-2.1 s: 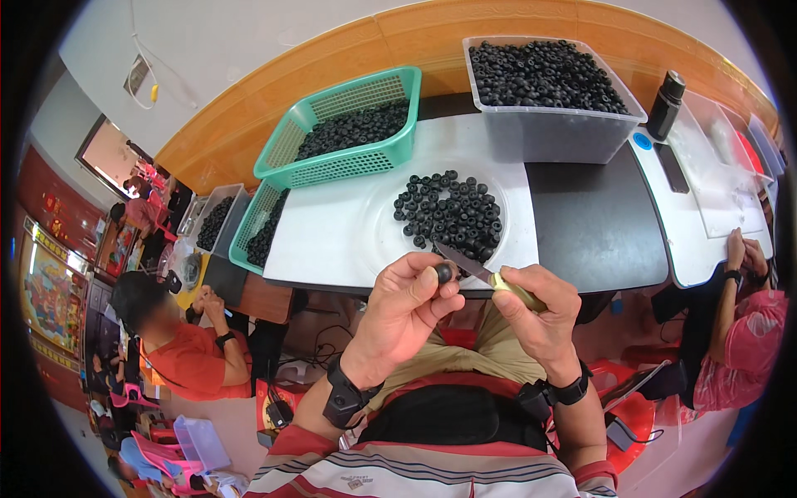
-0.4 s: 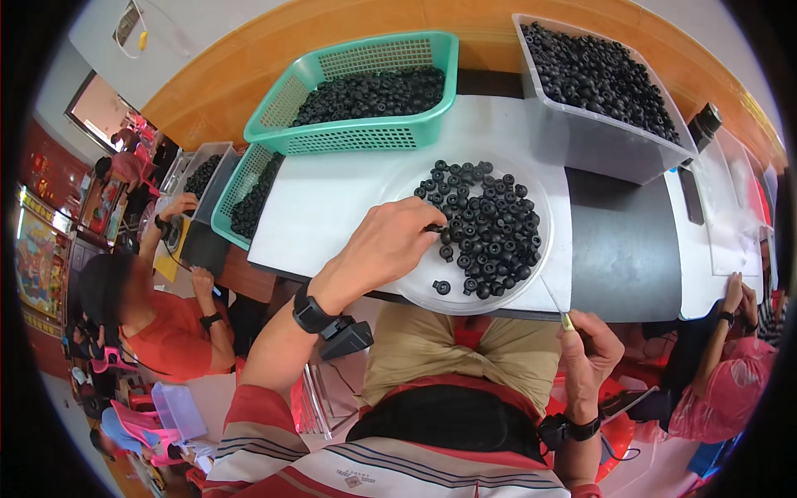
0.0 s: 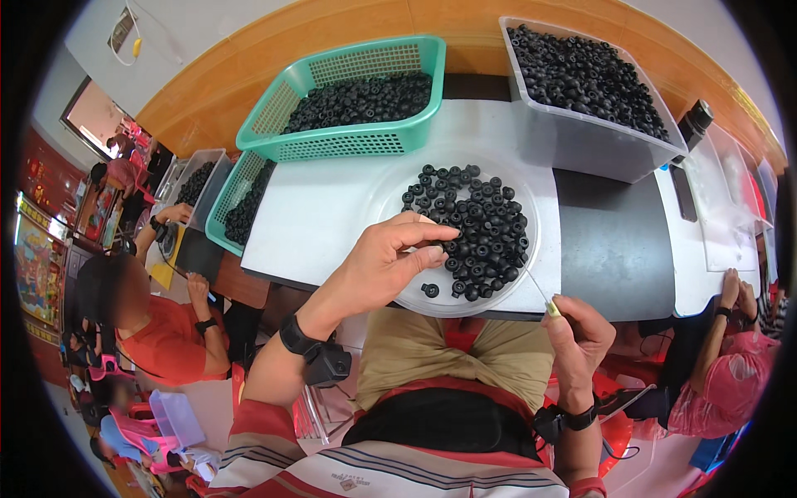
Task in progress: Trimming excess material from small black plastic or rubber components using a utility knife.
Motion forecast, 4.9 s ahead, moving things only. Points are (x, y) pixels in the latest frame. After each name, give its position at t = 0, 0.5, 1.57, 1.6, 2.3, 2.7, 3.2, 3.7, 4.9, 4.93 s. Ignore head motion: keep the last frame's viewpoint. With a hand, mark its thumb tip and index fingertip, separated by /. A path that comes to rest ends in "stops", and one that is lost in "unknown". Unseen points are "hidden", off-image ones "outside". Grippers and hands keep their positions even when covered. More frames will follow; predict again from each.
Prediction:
small knife with yellow-green handle: (549, 305) (512, 285) (500, 297) (499, 298) (504, 309) (522, 287) (545, 298) (556, 307) (505, 293) (503, 293)
small black round component: (436, 241) (455, 255) (465, 269) (464, 268) (459, 275) (448, 265) (310, 97) hidden hidden hidden
small black round component: hidden hidden hidden hidden hidden hidden hidden (430, 235) (460, 264) (460, 264)
left hand: (438, 256)/(452, 236) (448, 259)/(449, 243) (447, 284)/(458, 260) (447, 283)/(457, 260) (441, 286)/(452, 264) (432, 271)/(438, 252) (313, 111)/(309, 100) (425, 245)/(427, 228) (444, 263)/(452, 251) (446, 265)/(455, 252)
right hand: (549, 321)/(554, 302) (513, 305)/(521, 281) (501, 310)/(514, 288) (502, 307)/(514, 288) (504, 325)/(519, 300) (523, 305)/(534, 283) (546, 316)/(554, 297) (555, 324)/(563, 305) (506, 311)/(515, 288) (503, 311)/(512, 288)

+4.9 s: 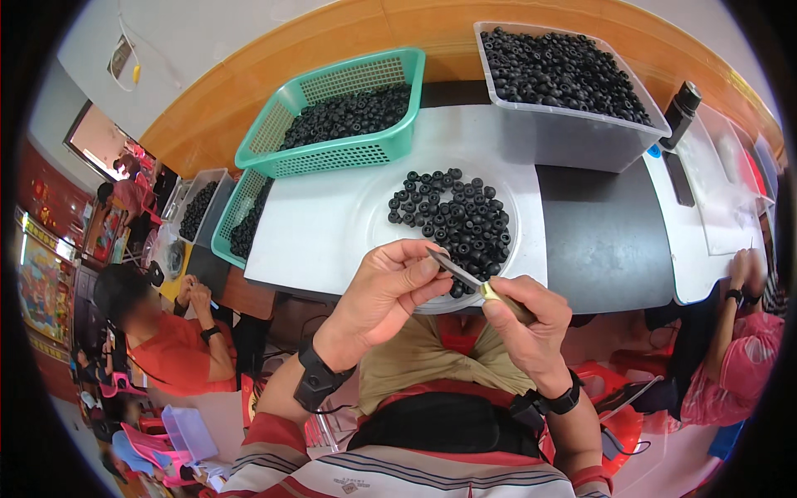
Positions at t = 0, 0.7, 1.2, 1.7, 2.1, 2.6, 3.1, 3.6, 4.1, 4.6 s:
small knife with yellow-green handle: (484, 288) (480, 297) (491, 307) (507, 291) (530, 293) (545, 298) (527, 302) (533, 300) (516, 291) (473, 284)
small black round component: (440, 261) (443, 272) (444, 276) (444, 285) (393, 211) hidden hidden hidden hidden hidden
small black round component: hidden hidden hidden hidden hidden hidden (413, 223) (417, 227) (408, 233) (433, 254)
left hand: (425, 263)/(435, 251) (427, 279)/(434, 260) (427, 284)/(435, 265) (426, 290)/(436, 273) (382, 215)/(381, 206) (384, 205)/(380, 188) (414, 235)/(414, 218) (414, 238)/(419, 221) (410, 239)/(411, 222) (417, 260)/(429, 242)
right hand: (487, 305)/(493, 282) (484, 310)/(493, 288) (492, 326)/(503, 300) (508, 310)/(518, 286) (527, 310)/(536, 290) (544, 315)/(550, 297) (528, 322)/(534, 302) (534, 317)/(539, 297) (517, 308)/(522, 288) (476, 304)/(484, 278)

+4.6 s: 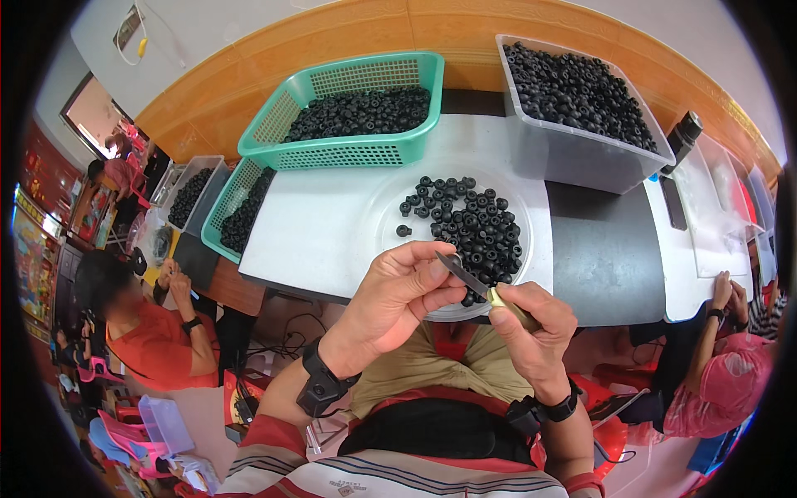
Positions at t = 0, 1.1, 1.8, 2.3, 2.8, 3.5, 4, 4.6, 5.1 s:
small knife with yellow-green handle: (489, 294) (499, 308) (505, 305) (532, 306) (542, 312) (541, 307) (503, 282) (475, 265) (475, 294)
small black round component: (452, 261) (459, 279) (457, 288) hidden hidden hidden hidden hidden hidden
small black round component: (403, 230) (403, 230) (403, 230) (403, 230) (404, 231) (422, 248) (452, 263) (464, 276) (455, 270)
left hand: (437, 267)/(448, 249) (440, 285)/(454, 265) (440, 283)/(457, 275) (345, 140)/(340, 130) (405, 235)/(408, 221) (423, 255)/(429, 243) (435, 251)/(443, 249) (447, 276)/(456, 264) (436, 273)/(445, 257)
right hand: (491, 314)/(500, 288) (495, 330)/(511, 304) (504, 322)/(516, 298) (528, 325)/(538, 305) (541, 329)/(549, 312) (540, 324)/(547, 305) (501, 300)/(509, 276) (472, 289)/(484, 259) (477, 309)/(487, 287)

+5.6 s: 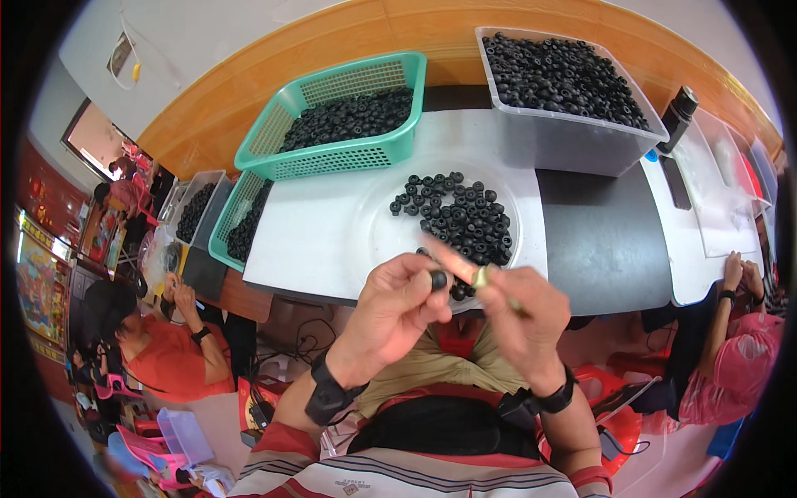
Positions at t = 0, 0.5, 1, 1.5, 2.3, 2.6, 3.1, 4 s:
small knife with yellow-green handle: (479, 276) (476, 301) (510, 278) (538, 283) (537, 292) (533, 293) (499, 288) (520, 280)
small black round component: (436, 280) (434, 272) (427, 256) hidden hidden hidden hidden hidden
small black round component: hidden hidden hidden hidden (416, 214) (424, 224) (443, 248) (447, 284)
left hand: (420, 286)/(431, 267) (417, 275)/(428, 262) (412, 256)/(418, 248) (339, 138)/(330, 126) (411, 221)/(413, 210) (423, 228)/(430, 221) (435, 251)/(444, 237) (430, 285)/(439, 277)
right hand: (480, 298)/(486, 282) (481, 319)/(488, 294) (514, 291)/(519, 274) (540, 295)/(544, 281) (541, 305)/(543, 290) (537, 305)/(538, 291) (504, 303)/(507, 285) (526, 291)/(530, 278)

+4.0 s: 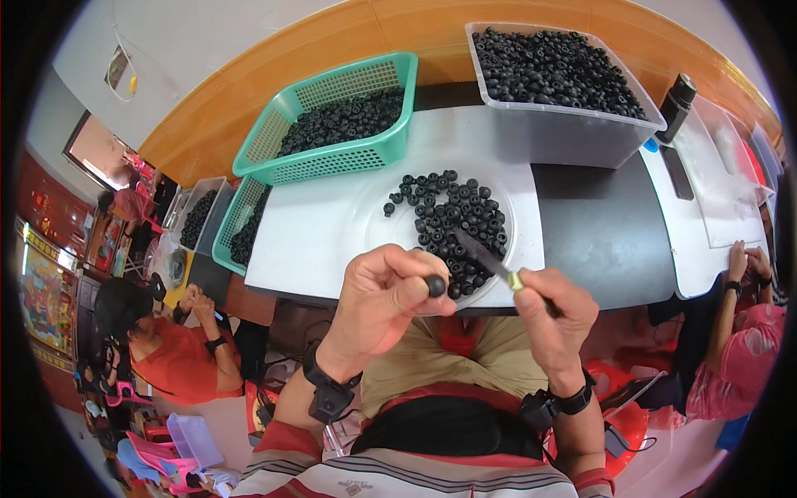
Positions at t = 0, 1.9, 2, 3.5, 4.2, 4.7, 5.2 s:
small knife with yellow-green handle: (512, 279) (532, 296) (532, 296) (528, 274) (518, 273) (533, 261) (533, 260)
small black round component: (389, 208) hidden hidden (450, 301) (436, 276) (338, 155) hidden
left hand: (416, 287)/(425, 278) (394, 221)/(393, 207) (394, 221)/(394, 207) (439, 312)/(440, 294) (425, 283)/(426, 273) (337, 161)/(333, 152) (388, 210)/(387, 194)

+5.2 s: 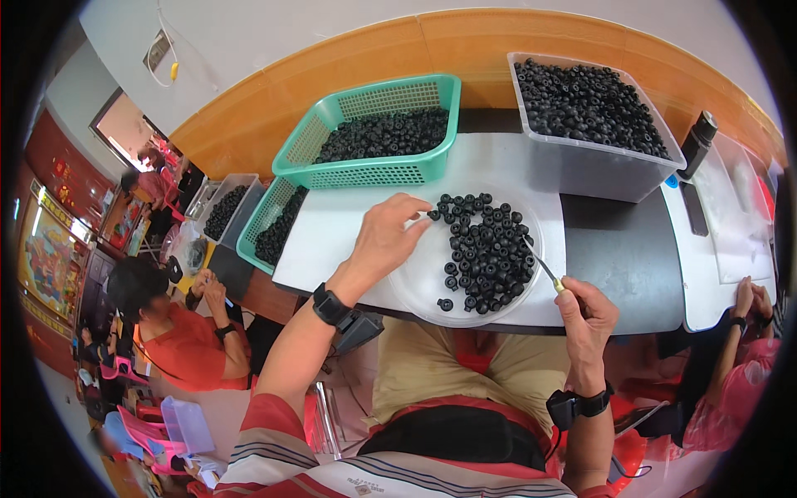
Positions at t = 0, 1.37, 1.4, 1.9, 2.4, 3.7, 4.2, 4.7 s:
small knife with yellow-green handle: (557, 283) (520, 300) (520, 300) (542, 279) (522, 316) (560, 284) stops
small black round component: (433, 215) (492, 266) (492, 266) (497, 304) (496, 284) hidden hidden hidden
left hand: (426, 224)/(426, 209) (467, 271)/(476, 255) (468, 273)/(478, 257) (465, 310)/(471, 292) (465, 293)/(472, 275) (383, 167)/(378, 157) (394, 228)/(390, 219) (410, 259)/(406, 251)
right hand: (561, 293)/(562, 283) (525, 315)/(533, 296) (524, 315)/(533, 297) (543, 296)/(551, 280) (522, 331)/(535, 309) (564, 296)/(566, 286) stops

